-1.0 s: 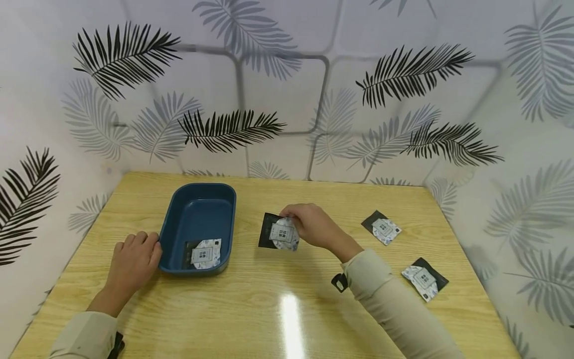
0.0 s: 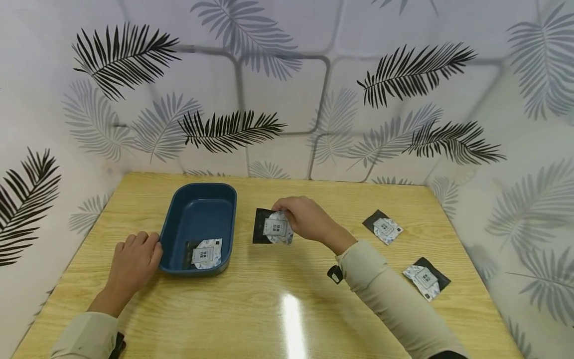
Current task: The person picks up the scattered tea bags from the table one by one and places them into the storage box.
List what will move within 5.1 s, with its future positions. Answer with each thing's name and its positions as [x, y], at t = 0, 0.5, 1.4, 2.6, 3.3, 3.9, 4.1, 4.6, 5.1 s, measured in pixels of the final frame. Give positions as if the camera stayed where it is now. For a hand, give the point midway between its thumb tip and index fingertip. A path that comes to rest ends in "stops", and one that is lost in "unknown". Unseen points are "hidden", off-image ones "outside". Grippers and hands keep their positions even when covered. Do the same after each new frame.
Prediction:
black and white tea bag: [273, 227] [264, 228] [250, 226] [228, 228] [215, 231] [209, 233] [208, 233] [202, 241] [200, 244]
right hand: [280, 208] [272, 210] [259, 207] [237, 208] [225, 212] [221, 214] [222, 215] [218, 223] [216, 227]

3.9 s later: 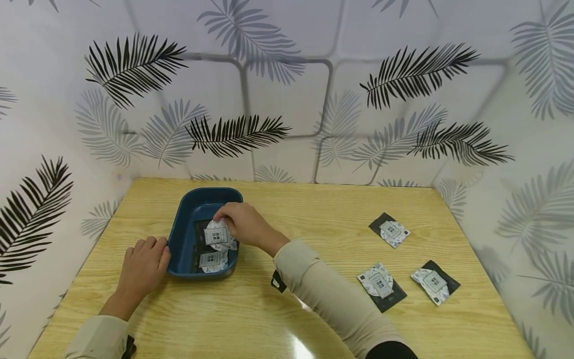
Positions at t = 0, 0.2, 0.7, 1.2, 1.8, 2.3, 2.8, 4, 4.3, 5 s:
black and white tea bag: [215, 235] [215, 235] [209, 244] [207, 247] [207, 247] [215, 253] stops
right hand: [227, 217] [228, 218] [224, 226] [222, 229] [223, 228] [226, 223] [228, 227] [273, 211] [286, 211] [311, 216]

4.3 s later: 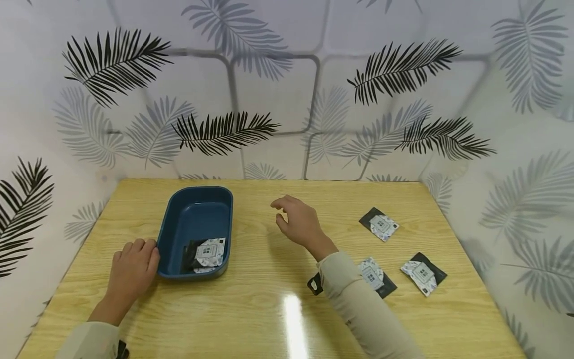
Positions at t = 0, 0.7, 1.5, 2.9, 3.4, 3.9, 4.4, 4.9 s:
right hand: [277, 209] [302, 213] [327, 212] [363, 209] [371, 210] [372, 214] stops

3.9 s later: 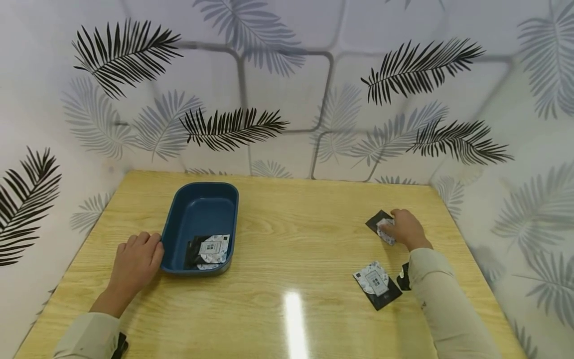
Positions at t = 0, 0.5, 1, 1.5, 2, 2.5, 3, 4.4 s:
black and white tea bag: [384, 227] [385, 227] [385, 225] [382, 222] [377, 215] [373, 212] [358, 203] [326, 191]
right hand: [380, 216] [382, 220] [383, 217] [385, 209] [382, 202] [376, 198] [364, 190] [330, 179]

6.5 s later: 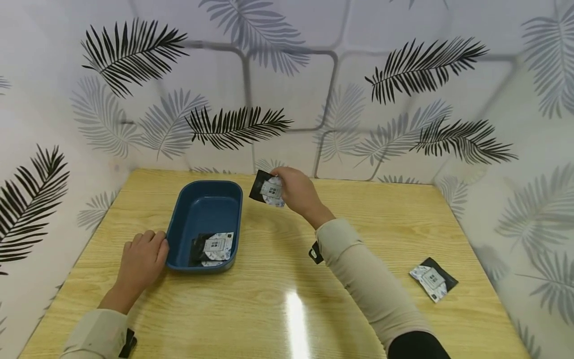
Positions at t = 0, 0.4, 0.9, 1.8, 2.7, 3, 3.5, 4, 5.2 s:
black and white tea bag: [268, 188] [253, 192] [236, 197] [222, 203] [217, 225] stops
right hand: [280, 176] [265, 179] [250, 184] [236, 192] [225, 210] [228, 207] [238, 204] [263, 208] [296, 222]

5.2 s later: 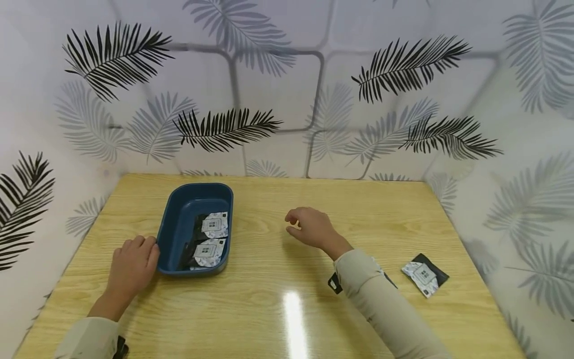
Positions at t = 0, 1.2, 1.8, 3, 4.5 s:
black and white tea bag: [372, 280] [372, 280] [372, 280] [370, 278] [364, 248]
right hand: [287, 223] [346, 240] [369, 256] [366, 261] [362, 234]

